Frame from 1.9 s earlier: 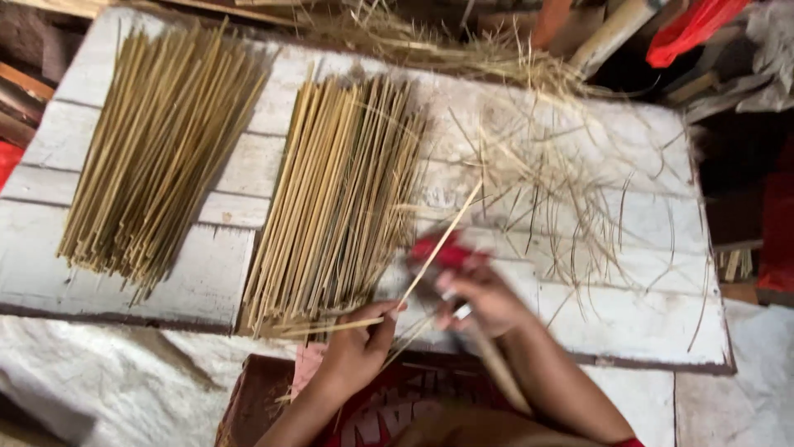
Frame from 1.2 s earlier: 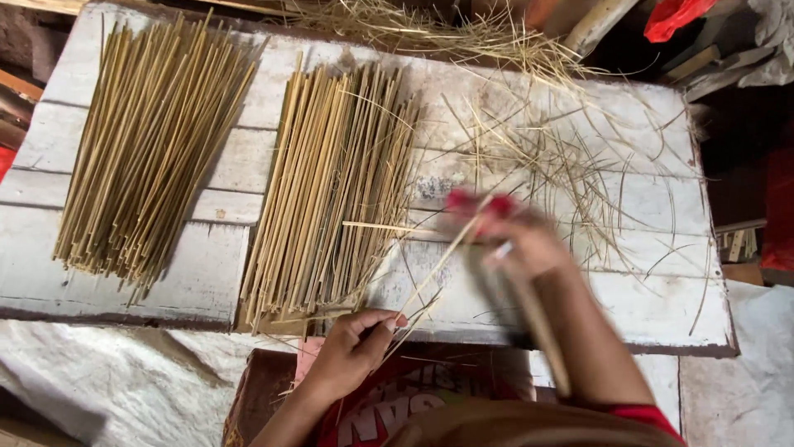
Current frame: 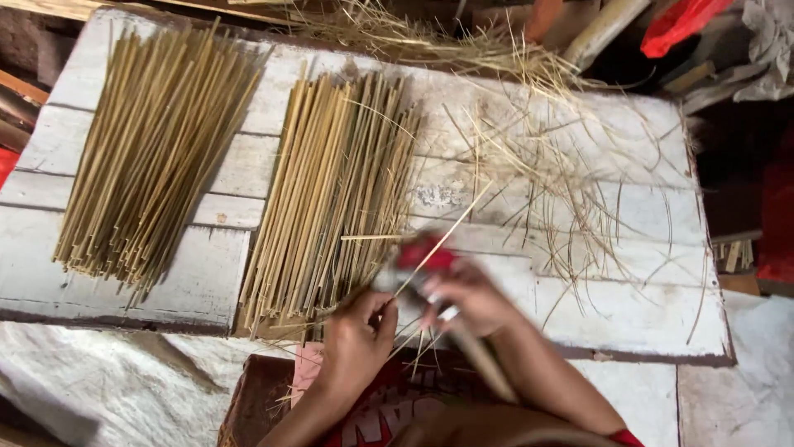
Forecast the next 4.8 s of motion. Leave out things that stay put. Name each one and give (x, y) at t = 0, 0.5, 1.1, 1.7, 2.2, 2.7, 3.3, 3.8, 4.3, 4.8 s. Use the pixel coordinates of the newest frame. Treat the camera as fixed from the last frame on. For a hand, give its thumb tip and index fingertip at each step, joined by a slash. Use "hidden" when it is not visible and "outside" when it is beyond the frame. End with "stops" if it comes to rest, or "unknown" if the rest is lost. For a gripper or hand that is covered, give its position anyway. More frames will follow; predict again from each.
knife with long wooden handle: (460, 334) (450, 340) (512, 303) (542, 276) (483, 332) (498, 311) (466, 340) (511, 318) (531, 324) (510, 325)
thin bamboo stick: (434, 251) (447, 249) (434, 265) (430, 258) (432, 265) (417, 273) (404, 296) (414, 308) (291, 107) (381, 258)
left hand: (386, 305)/(391, 301) (390, 304)/(394, 297) (388, 322)/(387, 322) (379, 317)/(380, 320) (381, 307)/(382, 307) (381, 308)/(381, 302) (397, 315)/(403, 316) (407, 320)/(415, 327) (298, 167)/(323, 166) (368, 266)/(377, 262)
right hand: (440, 275)/(436, 274) (422, 296)/(399, 270) (466, 241)/(452, 226) (503, 212)/(486, 192) (448, 267)/(440, 244) (455, 257)/(443, 236) (435, 289)/(417, 260) (479, 254)/(455, 227) (524, 262)/(503, 241) (509, 226)/(468, 230)

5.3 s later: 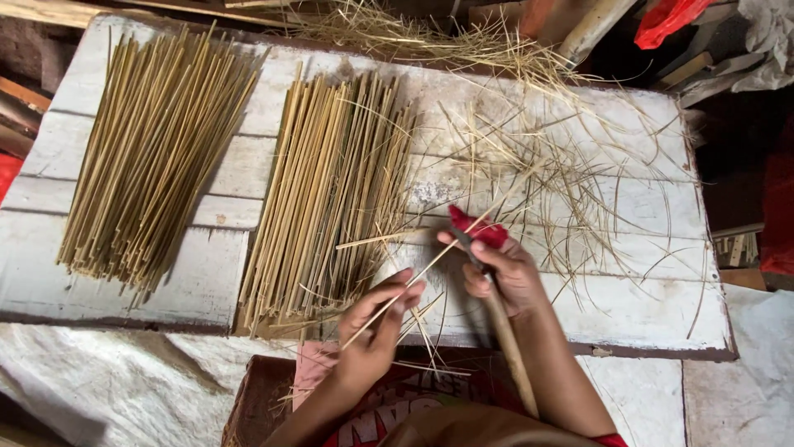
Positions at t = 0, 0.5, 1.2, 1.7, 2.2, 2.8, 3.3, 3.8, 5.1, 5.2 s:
knife with long wooden handle: (499, 315) (475, 330) (481, 320) (514, 265) (351, 246) (471, 309) (495, 334) (506, 316) (508, 326) (460, 327)
thin bamboo stick: (428, 267) (448, 244) (443, 250) (310, 224) hidden hidden hidden hidden hidden hidden
thin bamboo stick: hidden hidden hidden hidden hidden hidden hidden (450, 247) (451, 206) (445, 208)
left hand: (401, 309)/(406, 294) (383, 319)/(391, 317) (367, 318)/(375, 318) (238, 326)/(241, 329) (155, 230)/(117, 222) (338, 262)/(327, 250) (324, 269)/(318, 266) (388, 329)/(377, 304) (394, 299)/(402, 299) (392, 297)/(402, 296)
right hand: (473, 251)/(457, 219) (435, 277)/(416, 256) (440, 267)/(430, 252) (482, 183)/(468, 171) (266, 182)/(259, 173) (433, 243)/(419, 235) (466, 271)/(450, 259) (471, 242)/(449, 232) (473, 253)/(465, 250) (409, 271)/(402, 269)

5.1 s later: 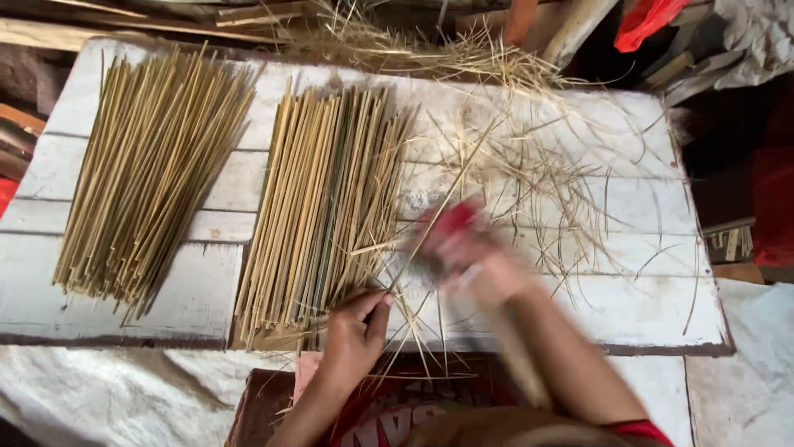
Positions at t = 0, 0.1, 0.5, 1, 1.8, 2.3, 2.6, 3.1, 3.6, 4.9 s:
knife with long wooden handle: (502, 325) (454, 328) (482, 318) (566, 239) (452, 340) (551, 278) (495, 304) (473, 321) (485, 312) (511, 314)
thin bamboo stick: (440, 209) (435, 211) (418, 228) (411, 261) (397, 282) (426, 243) (420, 257) (424, 255) (407, 274) (228, 119)
left hand: (388, 302)/(395, 303) (385, 301)/(395, 300) (372, 308)/(385, 305) (368, 329)/(378, 311) (378, 322)/(391, 307) (363, 332)/(371, 321) (370, 324)/(376, 311) (366, 314)/(370, 306) (384, 303)/(388, 294) (276, 169)/(293, 161)
right hand: (466, 255)/(458, 252) (402, 275)/(396, 272) (425, 231)/(425, 215) (540, 124)/(522, 121) (411, 287)/(392, 268) (514, 191)/(508, 183) (438, 244)/(420, 222) (425, 264)/(408, 237) (436, 248)/(426, 228) (493, 244)/(478, 230)

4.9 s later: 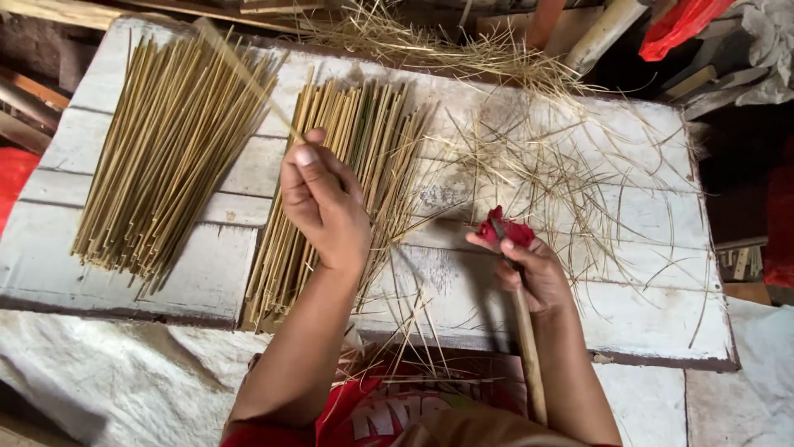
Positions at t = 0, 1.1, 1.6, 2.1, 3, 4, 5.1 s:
knife with long wooden handle: (524, 317) (527, 325) (533, 304) (454, 335) (476, 323) (462, 340) (460, 338)
thin bamboo stick: (267, 102) (466, 251) (445, 242) (435, 244) (431, 258) stops
left hand: (307, 155)/(325, 148) (417, 280)/(421, 267) (385, 303)/(392, 296) (381, 303)/(392, 297) (381, 303)/(389, 287) (389, 311)/(403, 295) (393, 313)/(410, 307)
right hand: (510, 246)/(496, 231) (497, 247)/(482, 228) (495, 228)/(481, 204) (443, 248)/(433, 243) (451, 257)/(449, 239) (441, 284)/(440, 265) (419, 294)/(399, 269)

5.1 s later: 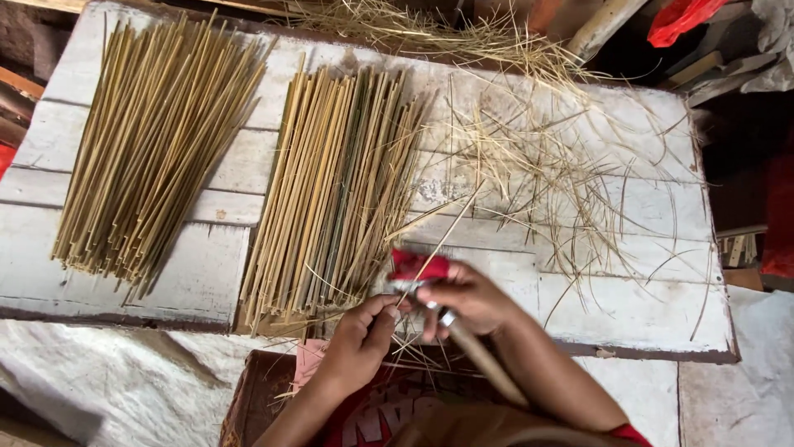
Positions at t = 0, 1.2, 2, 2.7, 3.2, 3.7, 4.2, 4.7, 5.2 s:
knife with long wooden handle: (465, 340) (476, 327) (408, 238) (431, 261) (503, 328) (494, 337) (568, 254) (563, 260) (509, 300)
thin bamboo stick: (434, 253) (418, 278) (204, 130) hidden hidden hidden hidden hidden hidden
thin bamboo stick: hidden hidden hidden hidden hidden (452, 248) (468, 219) (451, 236) (454, 223)
left hand: (394, 315)/(412, 308) (397, 303)/(409, 297) (217, 146)/(219, 159) (243, 142)/(192, 105) (339, 246)/(351, 243) (393, 309)/(401, 301) (393, 305)/(403, 296) (380, 317)/(387, 309) (384, 309)/(395, 306)
right hand: (422, 296)/(400, 269) (434, 284)/(415, 257) (328, 155)/(321, 143) (372, 194)/(366, 182) (476, 266)/(467, 262) (453, 272)/(439, 253) (548, 153)/(534, 139) (520, 174)/(517, 171) (449, 234)/(436, 217)

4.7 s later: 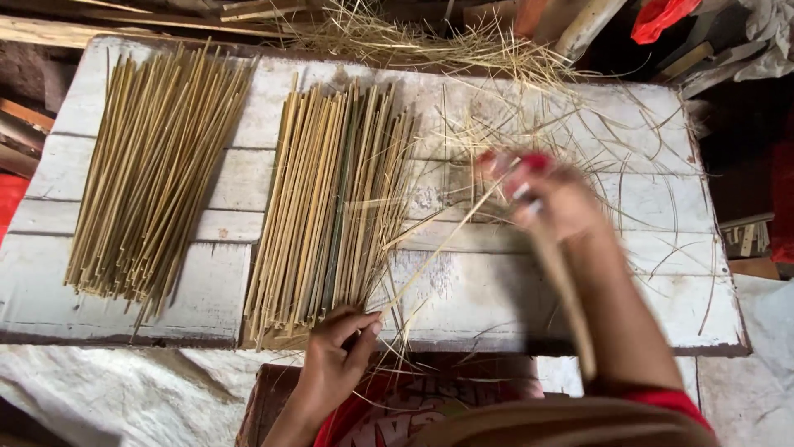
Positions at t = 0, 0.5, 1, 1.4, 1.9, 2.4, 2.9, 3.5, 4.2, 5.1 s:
knife with long wooden handle: (555, 263) (502, 306) (486, 334) (464, 349) (549, 295) (579, 260) (534, 280) (533, 280) (480, 331) (512, 321)
thin bamboo stick: (443, 245) (444, 232) (433, 264) (451, 235) (451, 245) (437, 265) (439, 252) (437, 255) (404, 293) (423, 296)
left hand: (376, 329)/(383, 320) (380, 320)/(391, 317) (388, 337)/(399, 335) (388, 328)/(396, 320) (383, 329)/(386, 326) (381, 337)/(380, 335) (363, 332)/(362, 332) (357, 326)/(354, 324) (381, 315)/(377, 292) (407, 319)/(411, 316)
right hand: (506, 180)/(504, 178) (439, 243)/(426, 227) (433, 280)/(418, 247) (432, 288)/(412, 250) (517, 210)/(494, 192) (553, 175)/(525, 158) (483, 216)/(471, 198) (488, 214)/(478, 203) (444, 260)/(436, 259) (473, 254)/(450, 228)

